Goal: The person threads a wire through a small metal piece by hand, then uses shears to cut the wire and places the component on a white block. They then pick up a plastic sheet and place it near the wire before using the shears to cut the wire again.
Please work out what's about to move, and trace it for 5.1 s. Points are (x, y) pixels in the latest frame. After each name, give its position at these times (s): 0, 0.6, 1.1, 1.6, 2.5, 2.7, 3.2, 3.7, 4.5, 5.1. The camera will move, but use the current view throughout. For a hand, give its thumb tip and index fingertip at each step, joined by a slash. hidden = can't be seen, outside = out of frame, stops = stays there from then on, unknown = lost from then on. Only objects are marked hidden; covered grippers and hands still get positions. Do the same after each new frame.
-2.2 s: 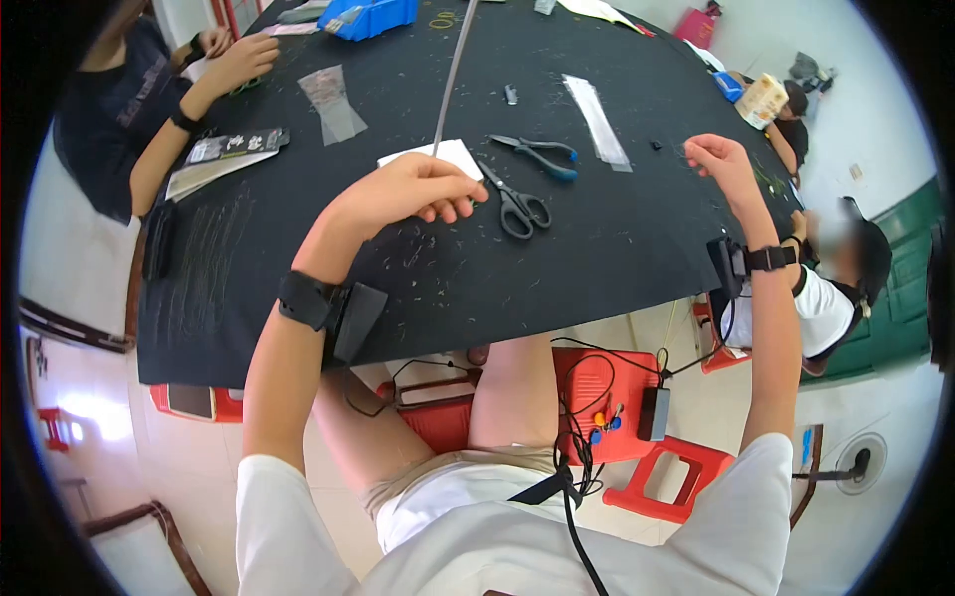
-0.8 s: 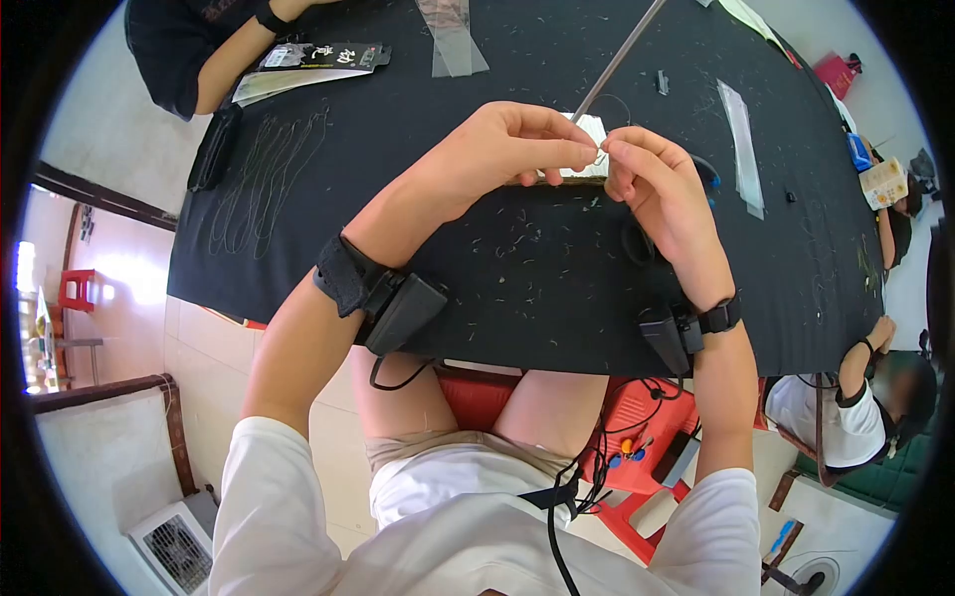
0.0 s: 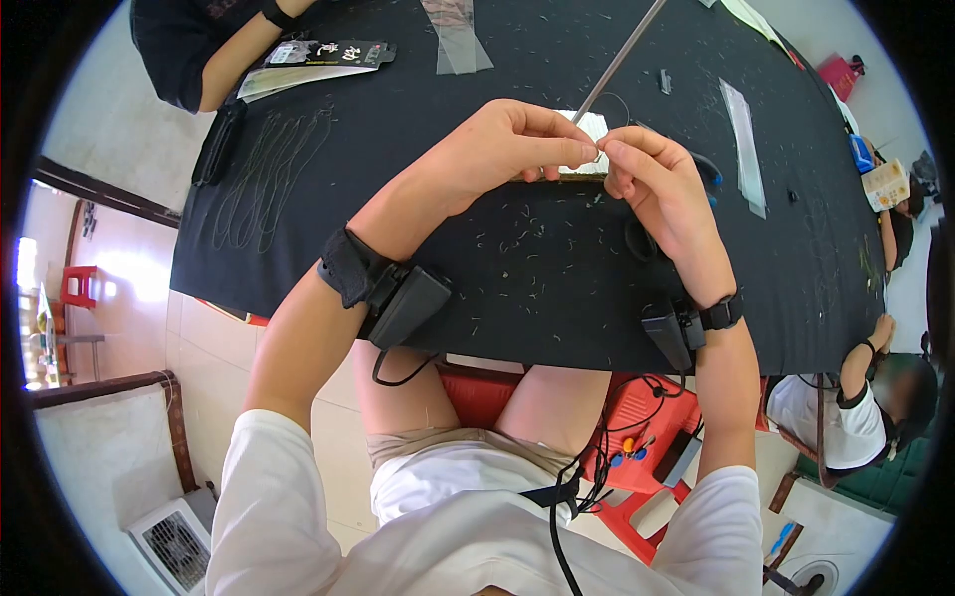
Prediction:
thin wire with small metal hook: (598, 146) (597, 149) (601, 150) (599, 151) (598, 155) (599, 156) (597, 124) (600, 137) stops
left hand: (591, 153)/(589, 155) (588, 148)/(588, 150) (591, 157)/(594, 155) (593, 161)/(593, 160) (593, 168)/(593, 167) (588, 158)/(591, 160) (571, 115)/(583, 121) (583, 126)/(591, 132) (581, 131)/(590, 130) (584, 139)/(587, 135)

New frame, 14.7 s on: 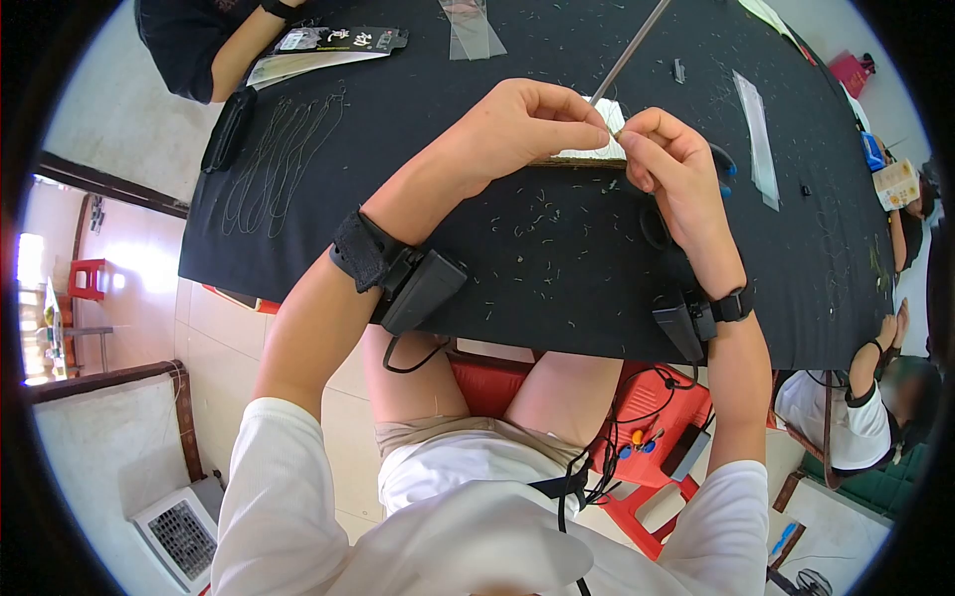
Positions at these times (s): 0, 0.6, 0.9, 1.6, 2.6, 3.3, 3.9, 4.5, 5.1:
thin wire with small metal hook: (613, 136) (617, 129) (615, 133) (617, 138) (610, 143) (573, 185) (576, 173) (567, 189) (585, 174)
left hand: (602, 137)/(603, 137) (602, 120)/(604, 121) (606, 126)/(608, 124) (608, 132)/(613, 131) (602, 115)/(604, 130) (525, 40)/(564, 26) (523, 33)/(549, 37) (504, 5)/outside (541, 49)/(564, 100)
right hand: (629, 136)/(620, 140) (633, 135)/(622, 136) (629, 138)/(623, 143) (630, 140)/(621, 144) (622, 156)/(620, 155) (595, 215)/(605, 212) (601, 194)/(610, 194) (595, 227)/(597, 221) (603, 194)/(608, 191)

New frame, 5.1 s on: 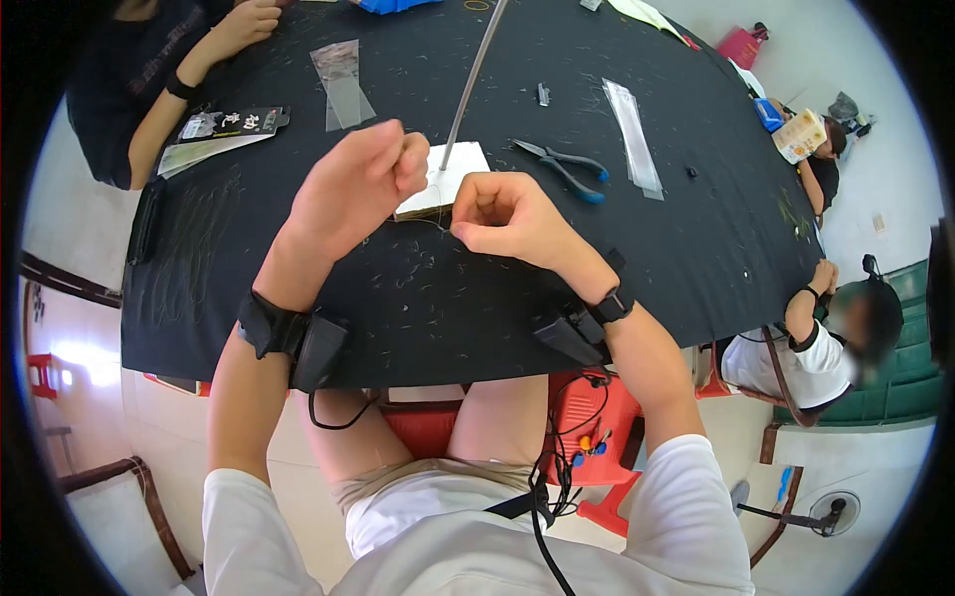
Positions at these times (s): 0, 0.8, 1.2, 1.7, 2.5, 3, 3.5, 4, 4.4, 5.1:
thin wire with small metal hook: (433, 223) (414, 253) (410, 249) (443, 186) (472, 207) (470, 207) (470, 205) (467, 202) (452, 168) (436, 158)
black and blue pliers: (564, 165) (564, 165) (564, 165) (564, 165) (564, 165) (564, 165) (564, 165) (564, 165) (564, 165) (575, 135)
left hand: (376, 124)/(396, 167) (340, 108)/(434, 79) (331, 108)/(396, 56) (348, 113)/(416, 89) (451, 217)/(467, 199) (456, 208)/(459, 203) (455, 203)/(458, 201) (450, 200)/(452, 199) (436, 172)/(441, 173) (424, 161)/(434, 162)
right hand: (459, 235)/(465, 231) (450, 275)/(458, 265) (450, 278)/(455, 272) (506, 180)/(508, 180) (488, 190)/(495, 204) (485, 195)/(494, 206) (486, 191)/(489, 204) (482, 188)/(484, 200) (562, 123)/(558, 122) (590, 128)/(585, 150)

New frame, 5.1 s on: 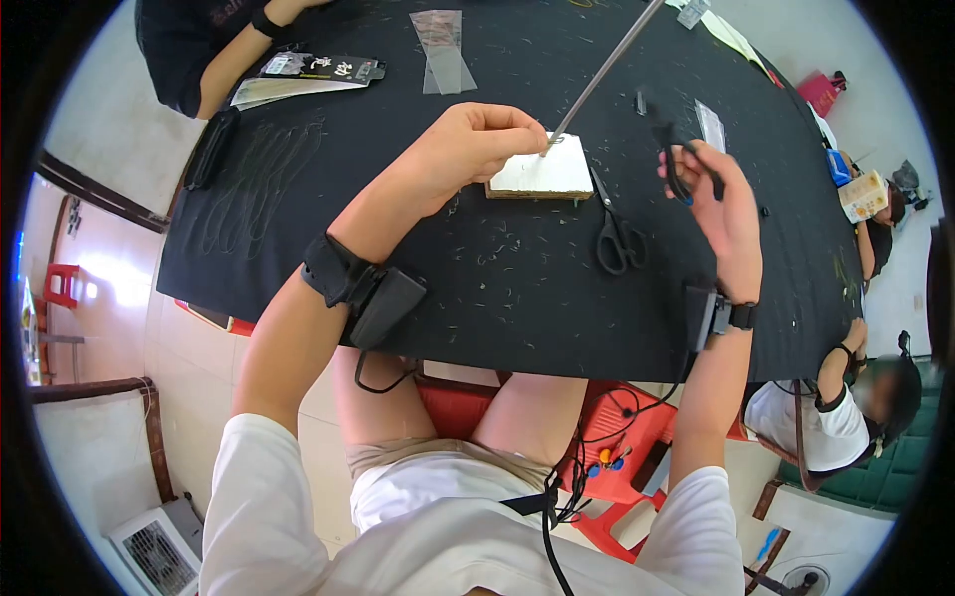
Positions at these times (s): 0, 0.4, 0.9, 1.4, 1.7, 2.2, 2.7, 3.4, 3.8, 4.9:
thin wire with small metal hook: (551, 143) (535, 133) (526, 121) (536, 126) (535, 128) (535, 127) (537, 131) (543, 132) (530, 120) (539, 129)
black and blue pliers: (677, 152) (648, 161) (588, 161) (586, 160) (585, 162) (585, 160) (587, 164) (593, 169) (592, 164) (586, 160)
left hand: (540, 143)/(546, 147) (530, 127)/(530, 128) (516, 117)/(516, 117) (527, 123)/(527, 129) (528, 124)/(526, 130) (531, 124)/(530, 128) (531, 128)/(532, 128) (534, 132)/(535, 130) (520, 113)/(522, 118) (534, 131)/(530, 131)
right hand: (696, 149)/(686, 169) (705, 177)/(678, 192) (610, 207)/(623, 193) (610, 205)/(623, 190) (610, 207)/(625, 191) (609, 202)/(625, 192) (614, 201)/(630, 194) (619, 206)/(632, 196) (619, 204)/(631, 192) (612, 201)/(628, 192)

